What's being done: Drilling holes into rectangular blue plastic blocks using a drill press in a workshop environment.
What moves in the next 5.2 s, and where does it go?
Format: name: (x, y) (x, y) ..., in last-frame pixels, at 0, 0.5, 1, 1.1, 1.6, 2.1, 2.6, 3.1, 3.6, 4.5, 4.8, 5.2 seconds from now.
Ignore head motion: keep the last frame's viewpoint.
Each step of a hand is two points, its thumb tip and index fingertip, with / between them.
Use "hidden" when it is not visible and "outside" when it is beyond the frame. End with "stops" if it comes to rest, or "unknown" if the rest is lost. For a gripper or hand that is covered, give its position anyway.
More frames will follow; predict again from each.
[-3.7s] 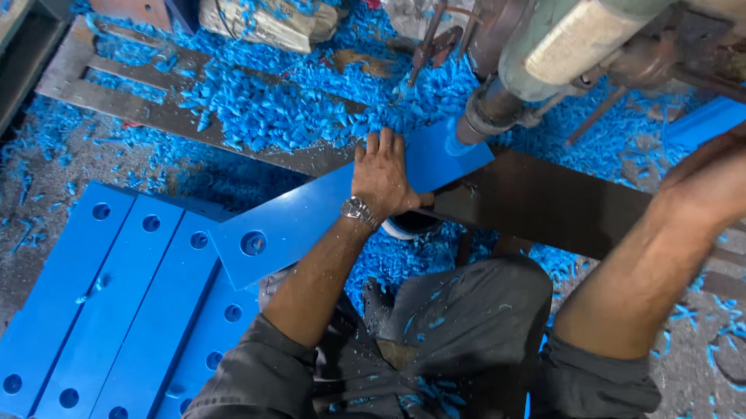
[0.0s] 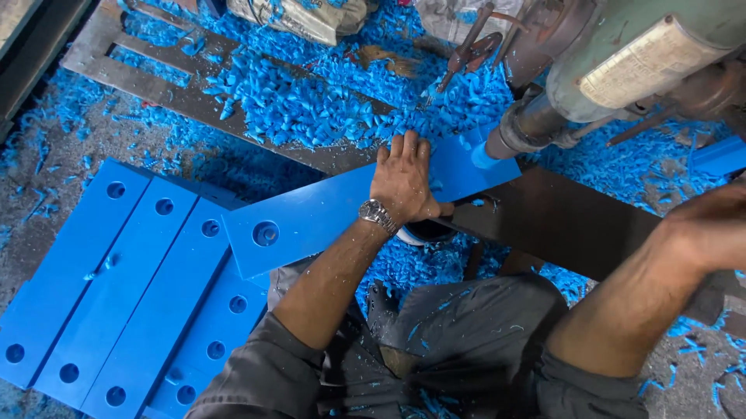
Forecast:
blue plastic block: (368, 201) (368, 203) (369, 201) (369, 204) (368, 204) (373, 191) (371, 195) (367, 193) (369, 195) (373, 194) (352, 218) (299, 296)
drill press feed handle: (708, 93) (707, 97) (707, 88) (707, 87) (702, 87) (718, 102) (716, 102) hidden hidden (730, 84) (726, 97) (715, 116)
left hand: (447, 211)/(419, 144) (448, 211)/(420, 142) (450, 212)/(423, 145) (450, 212)/(420, 144) (449, 212)/(420, 147) (447, 213)/(427, 147) (445, 213)/(425, 145) (446, 210)/(422, 141) (447, 210)/(422, 139) (455, 211)/(428, 142) (430, 238)/(407, 166) (380, 316)/(365, 234)
right hand: outside/(733, 183) outside unknown

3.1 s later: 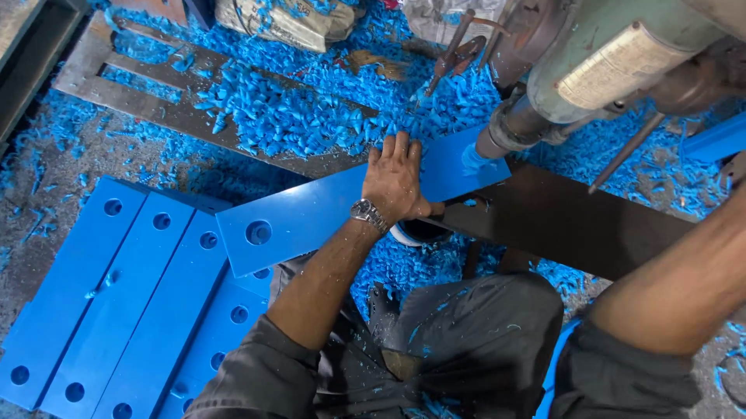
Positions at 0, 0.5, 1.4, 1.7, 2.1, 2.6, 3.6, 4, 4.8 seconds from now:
blue plastic block: (362, 201) (365, 204) (369, 206) (349, 235) (296, 323) (292, 327) (292, 318) (291, 319) (298, 312)
drill press feed handle: hidden hidden (701, 86) (697, 99) (679, 121) stops
left hand: (440, 215)/(414, 149) (441, 215)/(414, 147) (449, 215)/(420, 150) (426, 243)/(400, 173) (379, 322)/(361, 242) (376, 328)/(367, 250) (368, 342)/(374, 262) (370, 338)/(373, 257) (379, 353)/(386, 277)

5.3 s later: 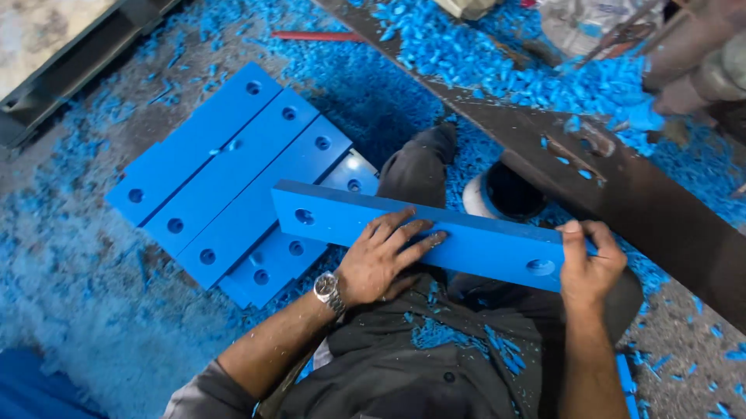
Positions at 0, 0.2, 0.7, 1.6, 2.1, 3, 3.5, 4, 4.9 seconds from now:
blue plastic block: (422, 239) (401, 236) (272, 227) (299, 219) (395, 130) stops
blue plastic block: outside outside outside outside outside outside outside outside (407, 181)
left hand: (413, 283)/(444, 246) (391, 262)/(415, 213) (301, 267)/(282, 218) (319, 238)/(309, 212) (519, 282)/(532, 264) (611, 379)/(612, 361) (627, 414)/(654, 406) (536, 378)/(591, 343) (378, 235)/(410, 173)
right hand: (570, 222)/(566, 229) (554, 195)/(551, 207) (498, 199)/(491, 200) (558, 262)/(554, 260) outside/(543, 417) outside outside outside/(599, 388) (499, 113)/(535, 82)

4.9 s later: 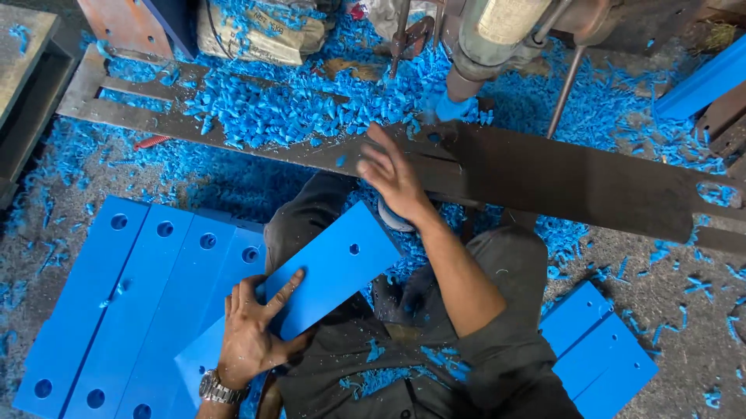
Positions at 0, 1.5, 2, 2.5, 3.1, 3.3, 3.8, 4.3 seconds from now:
blue plastic block: (291, 297) (343, 204) (351, 190) (356, 195) (354, 183) (360, 174) (364, 170) (359, 166)
drill press feed handle: (589, 20) hidden hidden (601, 25) (594, 18) (606, 10) (604, 13) (594, 21)
left hand: (306, 337)/(303, 272) (374, 236)/(385, 180) (385, 221)/(393, 166) (391, 223)/(398, 166) (396, 206)/(393, 148) (403, 192)/(396, 132) (417, 179)/(411, 118) (413, 179)/(407, 117)

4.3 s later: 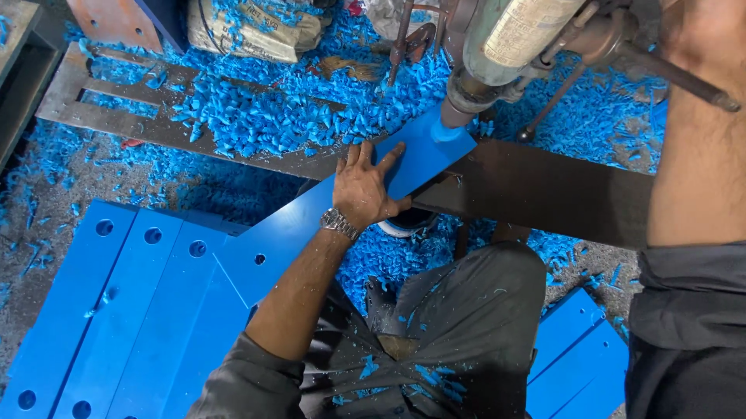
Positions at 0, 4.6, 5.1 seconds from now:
blue plastic block: (349, 199) (361, 217) (366, 211)
left hand: (407, 206)/(401, 141) (440, 193)/(389, 145) (424, 202)/(380, 159)

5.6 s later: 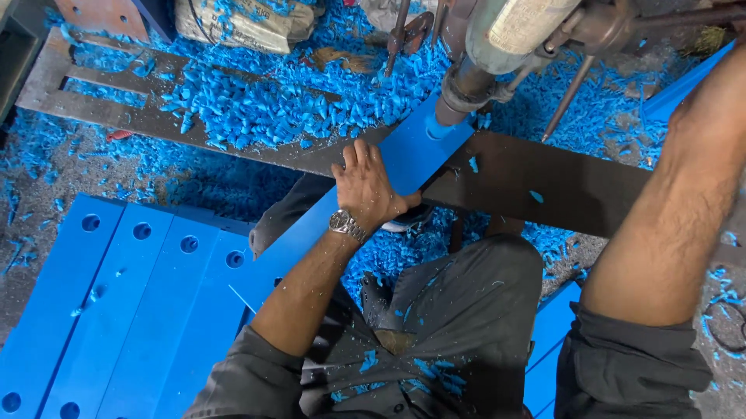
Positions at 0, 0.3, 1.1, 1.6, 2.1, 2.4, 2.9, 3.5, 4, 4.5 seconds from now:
drill press feed handle: (604, 26) (610, 31) (606, 33) (608, 37) (613, 46) (618, 42) (610, 47) stops
right hand: outside outside/(714, 19) outside/(702, 50) outside/(706, 53) outside/(701, 71) (741, 98)/(702, 84) (725, 108)/(690, 95) (717, 116)/(690, 115) (715, 107)/(692, 95) (719, 125)/(695, 103)

